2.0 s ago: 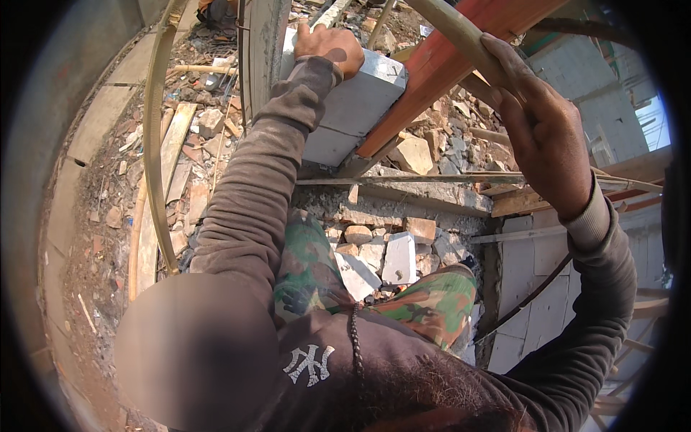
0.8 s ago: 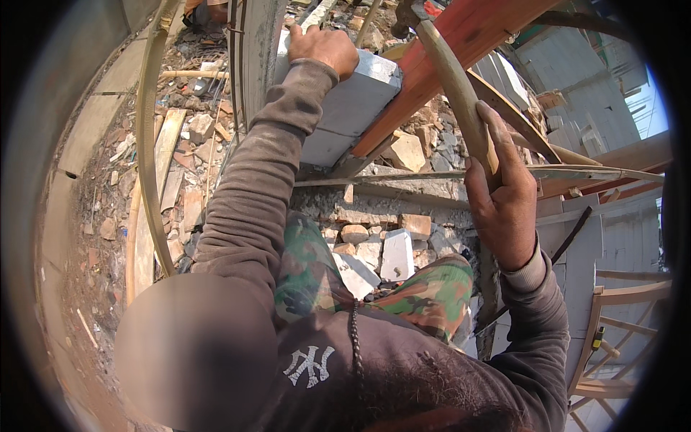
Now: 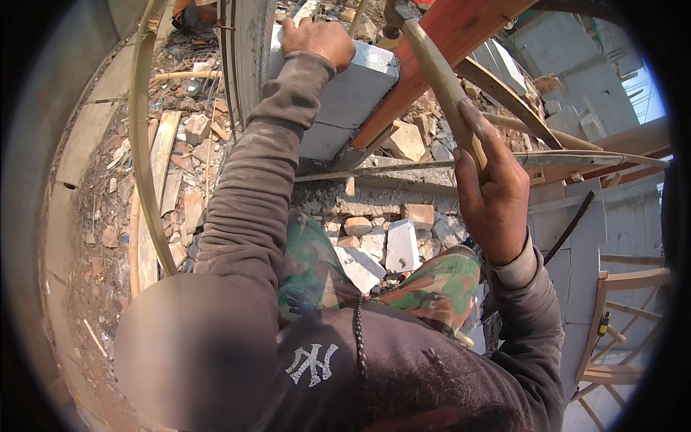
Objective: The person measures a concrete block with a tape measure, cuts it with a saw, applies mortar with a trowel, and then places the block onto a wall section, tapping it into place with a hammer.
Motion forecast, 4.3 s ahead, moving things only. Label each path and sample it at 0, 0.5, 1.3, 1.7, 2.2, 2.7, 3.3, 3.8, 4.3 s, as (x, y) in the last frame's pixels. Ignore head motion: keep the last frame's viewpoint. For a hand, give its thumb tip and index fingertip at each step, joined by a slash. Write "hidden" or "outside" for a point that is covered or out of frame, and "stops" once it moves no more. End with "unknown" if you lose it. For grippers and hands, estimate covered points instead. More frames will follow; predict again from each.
wooden-handled claw hammer: (441, 76) (481, 49) (443, 76) (439, 85) (453, 78) (449, 135) (354, 184) (387, 143) (381, 132)
left hand: (333, 43)/(330, 43) (333, 43)/(330, 45) (338, 38)/(329, 43) (335, 40)/(328, 43) (332, 42)/(330, 44) (340, 33)/(338, 21) (341, 42)/(332, 41) (353, 38)/(332, 37) (351, 41)/(330, 38)
right hand: (470, 158)/(472, 112) (490, 150)/(503, 103) (482, 149)/(481, 101) (484, 149)/(472, 108) (475, 151)/(472, 106) (452, 207)/(465, 173) (384, 202)/(395, 185) (407, 151)/(420, 131) (406, 147)/(419, 129)

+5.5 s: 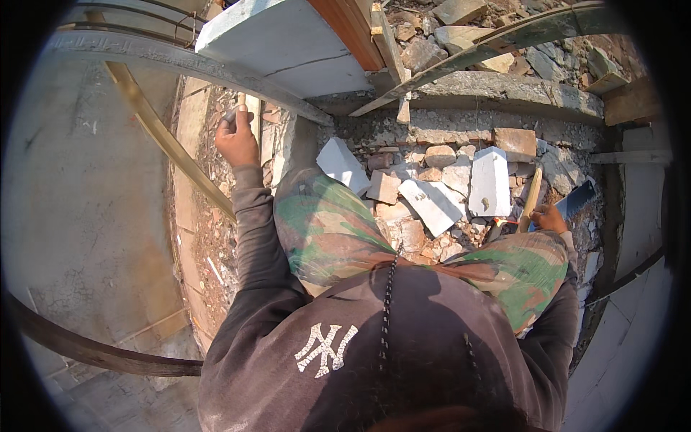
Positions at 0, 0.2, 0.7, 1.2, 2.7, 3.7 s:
left hand: (244, 106)/(245, 107) (256, 108)/(248, 108) (250, 86)/(239, 89) (292, 146)/(279, 149) (178, 341)/(186, 313) (290, 387)/(290, 373)
right hand: (533, 211)/(535, 212) (532, 204)/(529, 202) (539, 220)/(544, 208) (527, 259)/(531, 254) (571, 355)/(565, 355) (557, 417)/(554, 411)

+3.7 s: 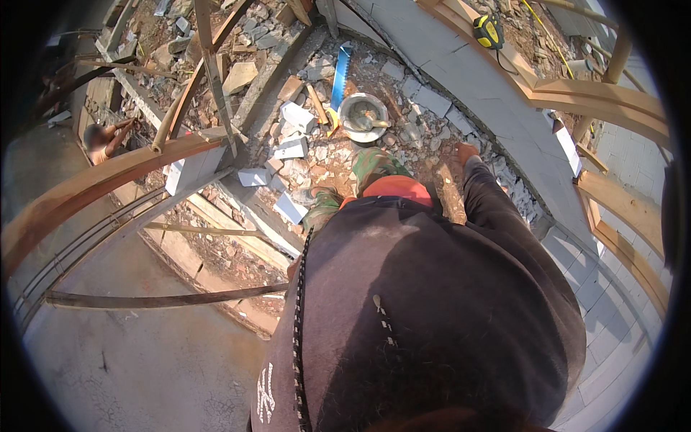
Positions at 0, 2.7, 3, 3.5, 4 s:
left hand: (306, 259)/(302, 255) (340, 253)/(335, 251) (341, 251)/(341, 254) (362, 257)/(366, 259) (367, 257)/(367, 261)
right hand: (453, 141)/(454, 142) (397, 98)/(398, 100) (379, 95)/(383, 98) (384, 97)/(384, 101) (368, 101)/(372, 103)

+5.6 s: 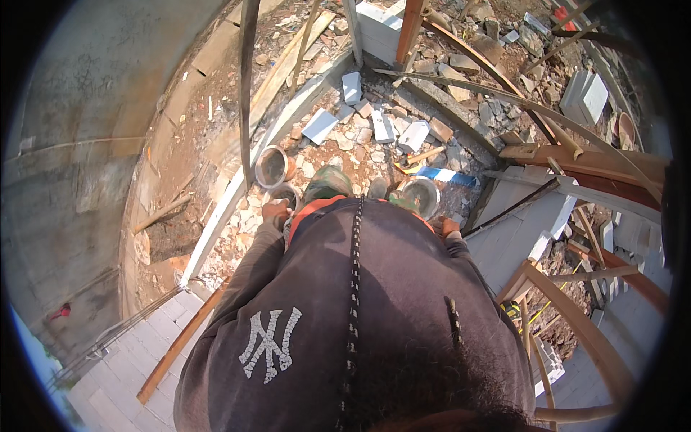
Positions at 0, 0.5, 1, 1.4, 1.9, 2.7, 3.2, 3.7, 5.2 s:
left hand: (286, 198)/(285, 202) (295, 220)/(293, 220) (299, 270)/(297, 272) (301, 291)/(303, 296) (288, 310)/(287, 308) (222, 300)/(225, 299) unknown
right hand: (441, 216)/(436, 216) (442, 213)/(437, 215) (433, 185)/(430, 187) (405, 172)/(407, 174) (364, 220)/(368, 213) (274, 206)/(278, 198) (258, 178)/(261, 179) (221, 203)/(229, 202) (197, 48)/(198, 52)

